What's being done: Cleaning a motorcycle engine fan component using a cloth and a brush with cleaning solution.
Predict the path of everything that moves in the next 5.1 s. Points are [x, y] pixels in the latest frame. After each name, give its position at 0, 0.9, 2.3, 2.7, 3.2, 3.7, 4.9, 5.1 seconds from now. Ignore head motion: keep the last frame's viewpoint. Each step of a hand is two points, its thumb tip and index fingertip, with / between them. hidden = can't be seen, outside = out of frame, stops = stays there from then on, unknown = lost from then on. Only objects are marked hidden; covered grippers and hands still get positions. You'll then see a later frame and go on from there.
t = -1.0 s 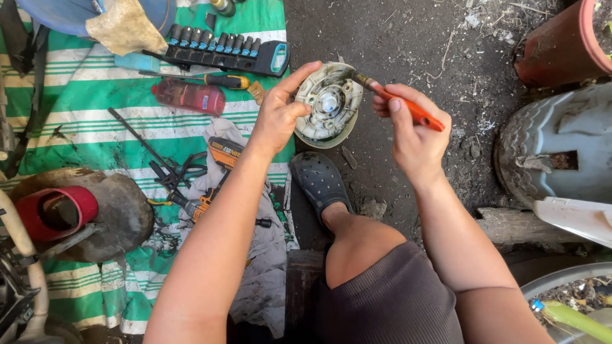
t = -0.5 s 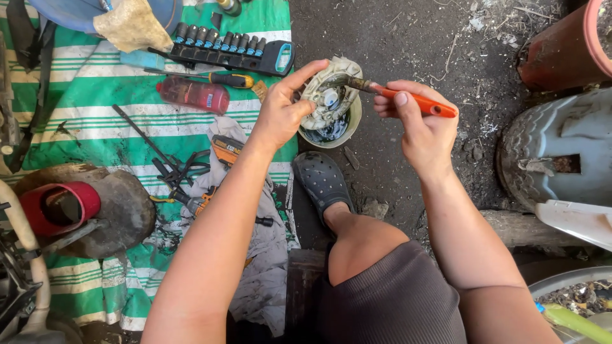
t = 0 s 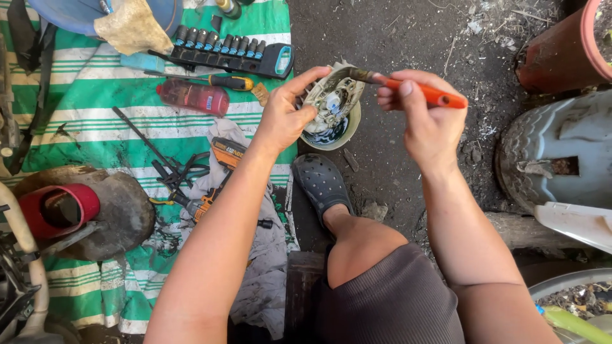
round metal engine fan plate: [332, 98] [331, 97] [334, 101] [332, 101] [331, 99] [331, 100] [303, 97] [302, 88]
orange-handled paintbrush: [402, 87] [398, 93] [391, 112] [364, 134] [353, 143] [362, 136] [327, 126] [333, 127]
left hand: [312, 108]/[331, 61] [313, 110]/[324, 71] [315, 107]/[300, 83] [315, 113]/[322, 64] [326, 109]/[324, 69] [317, 112]/[321, 61] [288, 102]/[288, 61] [287, 88]/[279, 52]
right hand: [408, 83]/[393, 77] [404, 93]/[394, 86] [384, 106]/[373, 96] [361, 134]/[350, 124] [352, 147]/[339, 130] [357, 135]/[349, 122] [337, 124]/[340, 128] [317, 128]/[316, 121]

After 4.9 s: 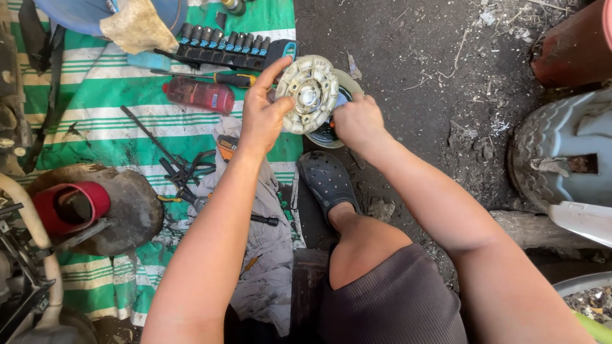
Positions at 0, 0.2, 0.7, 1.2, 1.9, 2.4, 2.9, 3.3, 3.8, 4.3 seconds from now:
round metal engine fan plate: [307, 95] [305, 85] [320, 94] [335, 95] [339, 92] [338, 93] [338, 82] [347, 70] [345, 69] [351, 80]
orange-handled paintbrush: [332, 123] [338, 125] [371, 133] [355, 139] [356, 129] [355, 130] [379, 119] [375, 140] [390, 139] [437, 86]
left hand: [292, 100]/[291, 58] [291, 85]/[282, 49] [305, 99]/[307, 61] [314, 98]/[318, 59] [318, 103]/[323, 63] [315, 102]/[320, 60] [311, 89]/[319, 43] [307, 70]/[310, 17] [305, 71]/[309, 14] [308, 71]/[325, 22]
right hand: [343, 121]/[345, 125] [322, 126]/[322, 118] [369, 143]/[363, 121] [352, 142]/[346, 125] [354, 135]/[346, 114] [351, 133]/[345, 114] [377, 122]/[368, 101] [373, 145]/[358, 126] [389, 147]/[377, 124] [450, 86]/[433, 74]

